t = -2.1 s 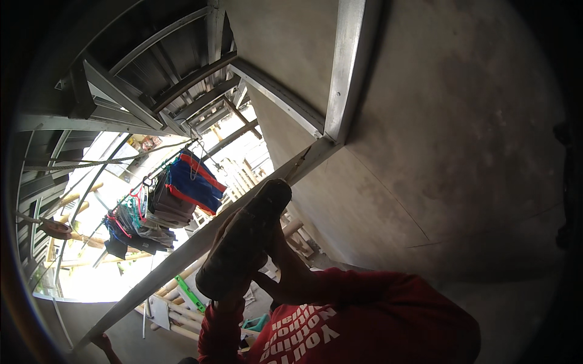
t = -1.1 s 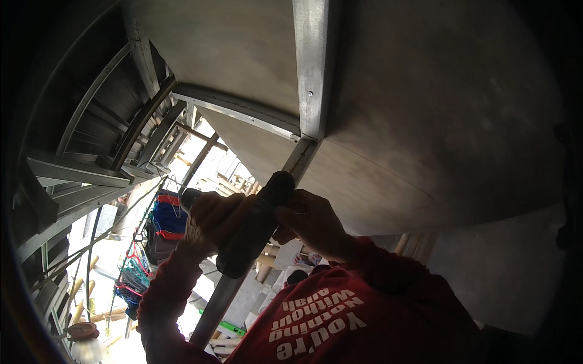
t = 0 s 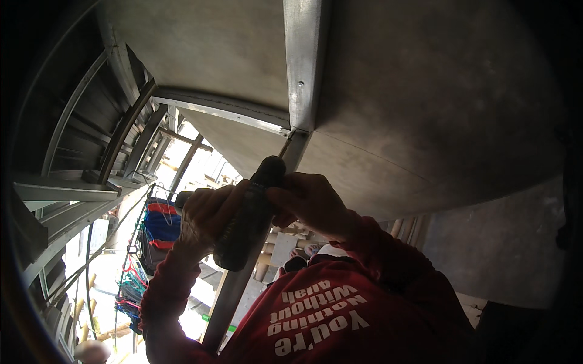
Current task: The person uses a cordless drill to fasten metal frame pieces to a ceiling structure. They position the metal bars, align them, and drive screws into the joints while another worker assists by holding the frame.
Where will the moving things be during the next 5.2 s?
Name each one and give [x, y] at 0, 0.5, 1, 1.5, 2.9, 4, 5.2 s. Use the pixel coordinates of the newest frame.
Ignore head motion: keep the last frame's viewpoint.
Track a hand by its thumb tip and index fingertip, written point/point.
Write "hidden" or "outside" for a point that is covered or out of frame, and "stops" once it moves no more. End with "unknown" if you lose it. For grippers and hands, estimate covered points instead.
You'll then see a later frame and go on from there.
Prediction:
dark cordless drill: [249, 215] [249, 216] [243, 212] [232, 207] [242, 190] [213, 304] [331, 289]
left hand: [242, 215]/[241, 182] [242, 216]/[241, 182] [242, 210]/[236, 179] [232, 204]/[228, 180] [241, 194]/[243, 166] [225, 292]/[204, 261] [340, 316]/[318, 326]
right hand: [271, 191]/[269, 199] [270, 194]/[266, 197] [296, 178]/[293, 173] [326, 125]/[321, 104] [328, 118]/[319, 112] [347, 263]/[321, 230] [300, 276]/[300, 288]

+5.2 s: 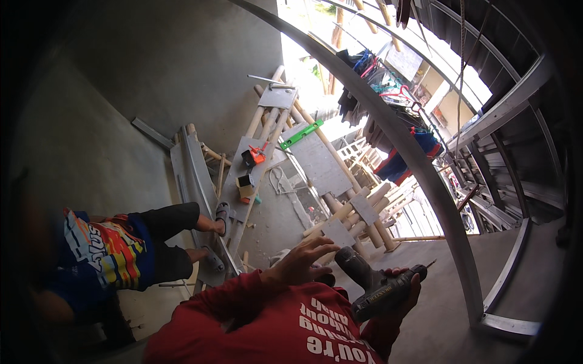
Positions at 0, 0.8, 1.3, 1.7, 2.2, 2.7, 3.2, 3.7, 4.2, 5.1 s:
dark cordless drill: [383, 291] [341, 292] [347, 287] [348, 266] [330, 259] [329, 252] [324, 245] stops
tape measure with yellow blade: hidden hidden hidden hidden hidden hidden hidden hidden [361, 69] [356, 136]
left hand: [331, 276]/[340, 252] [260, 299]/[259, 298] [249, 312]/[248, 308] [254, 304]/[254, 297] [245, 318]/[244, 313] [246, 314]/[238, 301] [252, 307]/[238, 296] [254, 307]/[242, 296] [249, 307]/[241, 296] [318, 143]/[338, 145]
right hand: [419, 277]/[405, 270] [364, 268]/[353, 269] [359, 265]/[353, 269] [343, 252]/[348, 255] [328, 245]/[336, 249] [336, 240]/[340, 250] [331, 237]/[336, 247] [323, 239]/[332, 247] [324, 234]/[325, 233] [411, 250]/[413, 244]

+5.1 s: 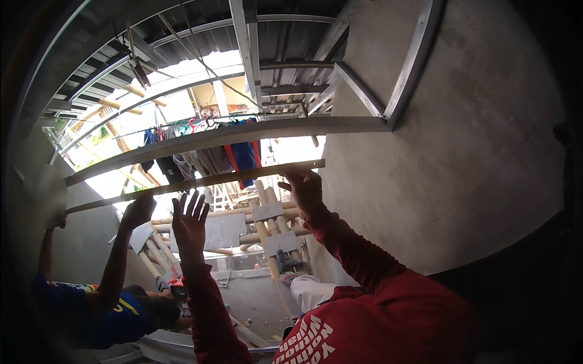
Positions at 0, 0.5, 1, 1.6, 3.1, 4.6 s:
tape measure with yellow blade: [196, 183] [199, 153] [180, 155] [217, 167] [209, 159] [221, 157]
left hand: [173, 205]/[185, 194] [218, 148]/[218, 146] [218, 134]/[222, 134] [226, 142]/[225, 139] [287, 136]/[293, 139] [286, 133]/[292, 137]
right hand: [285, 170]/[282, 168] [322, 136]/[323, 131] [361, 122]/[356, 120] [357, 121]/[354, 122] [396, 144]/[395, 139] [397, 139]/[393, 137]

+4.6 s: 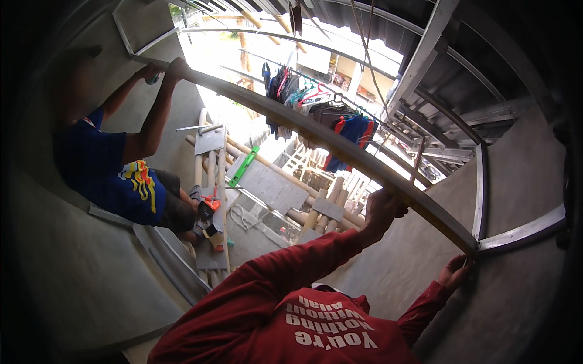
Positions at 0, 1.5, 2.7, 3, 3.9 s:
tape measure with yellow blade: [328, 146] [312, 133] [307, 128] [300, 126] [300, 126]
right hand: [471, 260]/[471, 255] [454, 251]/[452, 250] [478, 257]/[471, 255] [478, 258]/[472, 260] [453, 240]/[465, 236]

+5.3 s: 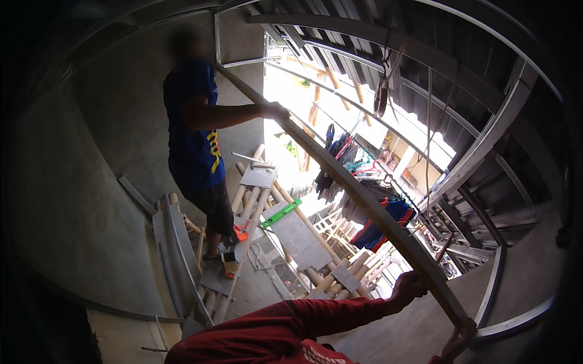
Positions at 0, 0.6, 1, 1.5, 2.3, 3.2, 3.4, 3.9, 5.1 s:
tape measure with yellow blade: [360, 200] [359, 200] [359, 199] [350, 190] [355, 196] [354, 195] [346, 192] [348, 196] [347, 185]
right hand: [460, 322]/[463, 320] [460, 319]/[462, 319] [461, 321]/[463, 319] [460, 320]/[462, 319] [461, 320]/[462, 319] [459, 322]/[462, 320] [460, 323]/[462, 322] [461, 323]/[461, 322] [452, 309]/[462, 301]

